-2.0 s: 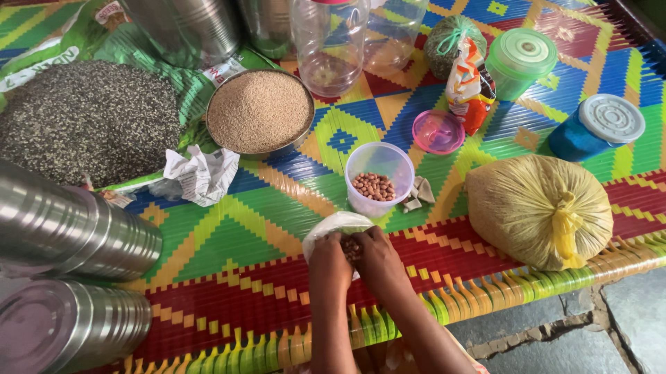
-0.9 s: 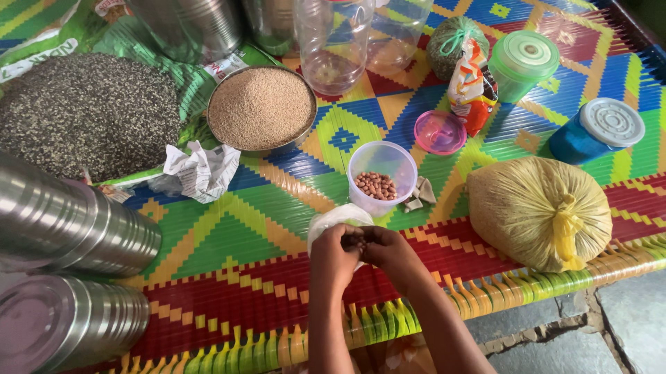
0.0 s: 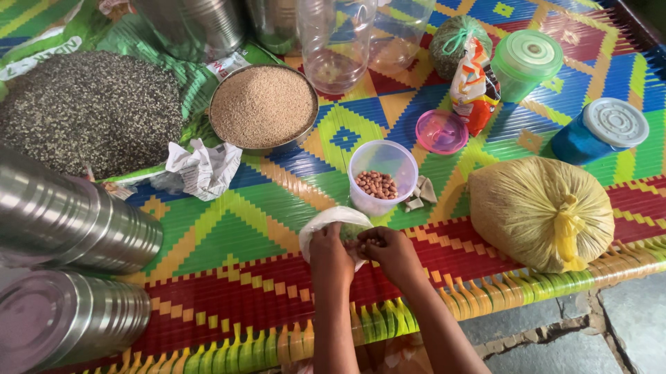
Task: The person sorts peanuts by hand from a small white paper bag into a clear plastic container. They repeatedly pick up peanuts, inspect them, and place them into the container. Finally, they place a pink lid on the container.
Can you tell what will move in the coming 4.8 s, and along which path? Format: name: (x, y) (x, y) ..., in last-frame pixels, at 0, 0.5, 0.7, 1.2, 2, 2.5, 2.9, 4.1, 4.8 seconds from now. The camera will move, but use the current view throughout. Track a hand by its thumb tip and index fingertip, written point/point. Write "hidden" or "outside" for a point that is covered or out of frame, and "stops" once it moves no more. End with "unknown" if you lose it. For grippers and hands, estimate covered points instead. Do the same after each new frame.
handful of peanuts: (364, 246) (365, 246) (365, 246) (367, 243) (368, 243) (363, 250) (421, 180) (377, 181) (377, 181)
left hand: (346, 249)/(338, 222) (352, 246)/(342, 234) (349, 245)/(340, 237) (351, 242)/(348, 229) (355, 236)/(351, 230) (354, 235)/(359, 223) (348, 232)/(349, 222) (351, 243)/(347, 227) (352, 239)/(354, 236)
right hand: (364, 247)/(362, 239) (363, 247)/(361, 240) (364, 246)/(361, 239) (363, 246)/(360, 238) (364, 245)/(361, 238) (368, 244)/(357, 234) (434, 166)/(416, 166) (367, 237)/(363, 224) (362, 240)/(361, 233)

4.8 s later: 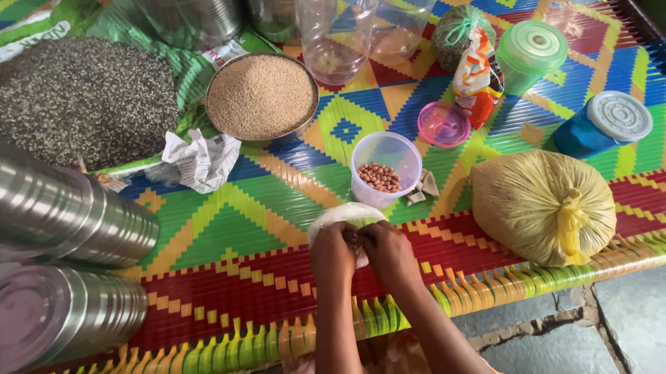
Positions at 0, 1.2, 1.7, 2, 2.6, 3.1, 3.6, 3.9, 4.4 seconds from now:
small white bag: (347, 221) (347, 221) (339, 228) (341, 227) (342, 225) (344, 222) (337, 235) stops
left hand: (352, 237)/(354, 234) (330, 231)/(334, 226) (330, 243)/(330, 226) (328, 244)/(332, 232) (341, 241)/(340, 242) (347, 227)/(343, 229) (376, 235)/(369, 226) (320, 213)/(313, 206) (317, 210)/(307, 204)
right hand: (362, 238)/(361, 230) (348, 249)/(346, 241) (361, 238)/(356, 233) (358, 240)/(358, 234) (357, 242)/(357, 235) (352, 250)/(354, 242) (372, 225)/(357, 224) (375, 223)/(357, 225) (436, 144)/(413, 140)

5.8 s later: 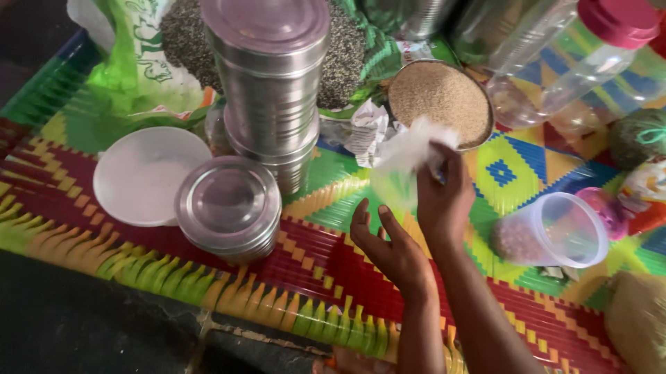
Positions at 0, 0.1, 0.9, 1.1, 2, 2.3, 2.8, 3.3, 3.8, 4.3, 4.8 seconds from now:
small white bag: (411, 156) (394, 129) hidden hidden (308, 145) stops
clear plastic container: (552, 232) (552, 232) (552, 232) (552, 232) (552, 232) (552, 232) (542, 233) (491, 222) stops
dried coconut pieces: (560, 272) (560, 272) (560, 272) (560, 272) (560, 272) (560, 272) (560, 272) (560, 272) (552, 282) (545, 292) (537, 303)
crumpled printed paper: (368, 132) (368, 132) (367, 123) (363, 124) (349, 138) stops
left hand: (383, 210)/(366, 202) (379, 209)/(364, 204) (363, 220)/(349, 213) (366, 218)/(355, 210) (450, 234)/(439, 223) (474, 242)/(462, 229) (536, 273)/(513, 219) (509, 260)/(506, 239) (514, 268)/(503, 247) (527, 283)/(527, 271) (517, 289)/(514, 269)
right hand: (421, 168)/(429, 148) (398, 156)/(408, 126) (320, 154)/(320, 138) (320, 162)/(313, 140) (585, 300)/(595, 289) (545, 282)/(586, 273) (543, 286)/(572, 260) (537, 267)/(564, 255) (540, 250)/(563, 232) (514, 284)/(525, 266) (561, 326)/(560, 314)

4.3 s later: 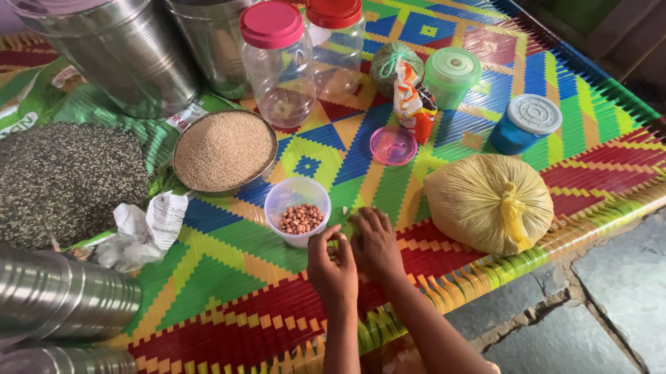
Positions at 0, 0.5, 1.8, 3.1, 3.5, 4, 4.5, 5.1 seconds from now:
dried coconut pieces: (375, 228) (372, 241) (361, 223) (365, 229) (366, 233) (367, 244) stops
left hand: (341, 238)/(336, 229) (352, 242)/(341, 229) (360, 242)/(351, 227) (362, 240)/(351, 218) (356, 237)/(350, 218) (351, 225)/(348, 213) (300, 220)/(298, 207) (315, 227)/(298, 219)
right hand: (355, 237)/(353, 219) (413, 240)/(411, 230) (360, 216)/(362, 208) (368, 230)/(366, 213) (364, 214)/(370, 208) (364, 224)/(360, 219) (360, 227)/(360, 218) (366, 214)/(367, 205)

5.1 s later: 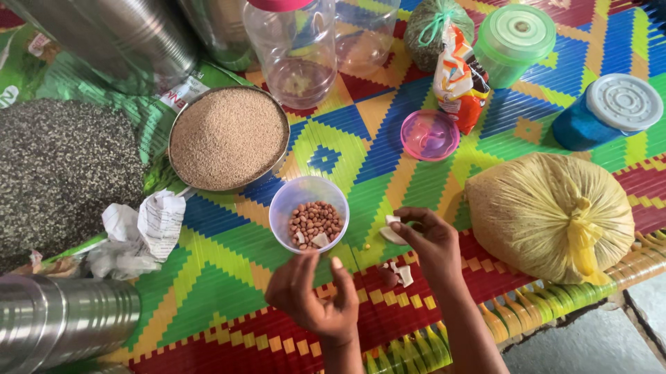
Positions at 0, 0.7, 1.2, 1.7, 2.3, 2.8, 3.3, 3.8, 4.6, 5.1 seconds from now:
dried coconut pieces: (396, 273) (396, 273) (396, 273) (396, 273) (396, 273) (396, 273) (395, 267) (382, 249) (385, 249) (325, 234)
left hand: (334, 257)/(314, 251) (321, 248)/(300, 237) (334, 247)/(322, 244) (380, 254)/(369, 240) (335, 249)/(332, 234) (394, 270)/(392, 259) (383, 273)/(375, 256) (372, 264)/(363, 249) (386, 263)/(378, 255) (321, 253)/(309, 242)
right hand: (396, 228)/(397, 216) (408, 225)/(407, 212) (394, 232)/(395, 224) (391, 240)/(389, 231) (378, 250)/(376, 239) (398, 231)/(397, 223) (401, 251)/(402, 241) (398, 246)/(398, 232) (399, 233)/(405, 226) (404, 226)/(404, 221)

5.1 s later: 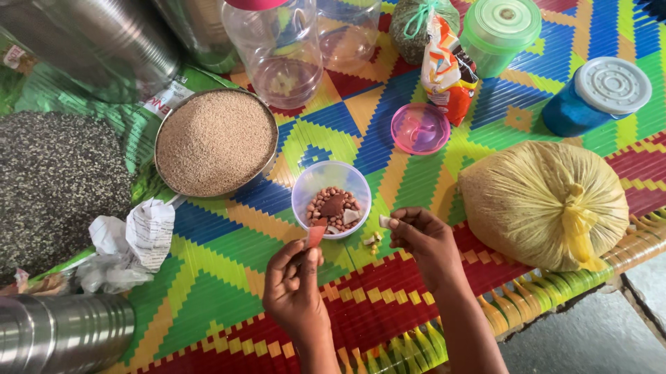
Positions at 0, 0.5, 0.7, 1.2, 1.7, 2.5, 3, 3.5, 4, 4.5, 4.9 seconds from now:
small pink lid: (420, 129) (420, 129) (420, 129) (420, 129) (420, 129) (420, 129) (420, 129) (420, 129) (420, 129) (417, 130) (416, 183)
dried coconut pieces: (315, 235) (331, 213) stops
left hand: (312, 254)/(299, 244) (326, 251)/(319, 233) (309, 255)/(310, 246) (359, 249)/(356, 246) (363, 255)/(358, 238) (370, 262)/(365, 250) (331, 241)/(308, 211) (305, 239)/(263, 229) (297, 235)/(281, 222) (288, 242)/(284, 229) (289, 242)/(279, 229)
right hand: (396, 222)/(396, 218) (395, 242)/(389, 201) (398, 223)/(396, 208) (383, 252)/(369, 237) (386, 242)/(381, 233) (383, 254)/(373, 246) (411, 228)/(401, 221) (405, 229)/(405, 214) (381, 232)/(391, 201) (396, 175)/(411, 144) (428, 207)/(430, 196)

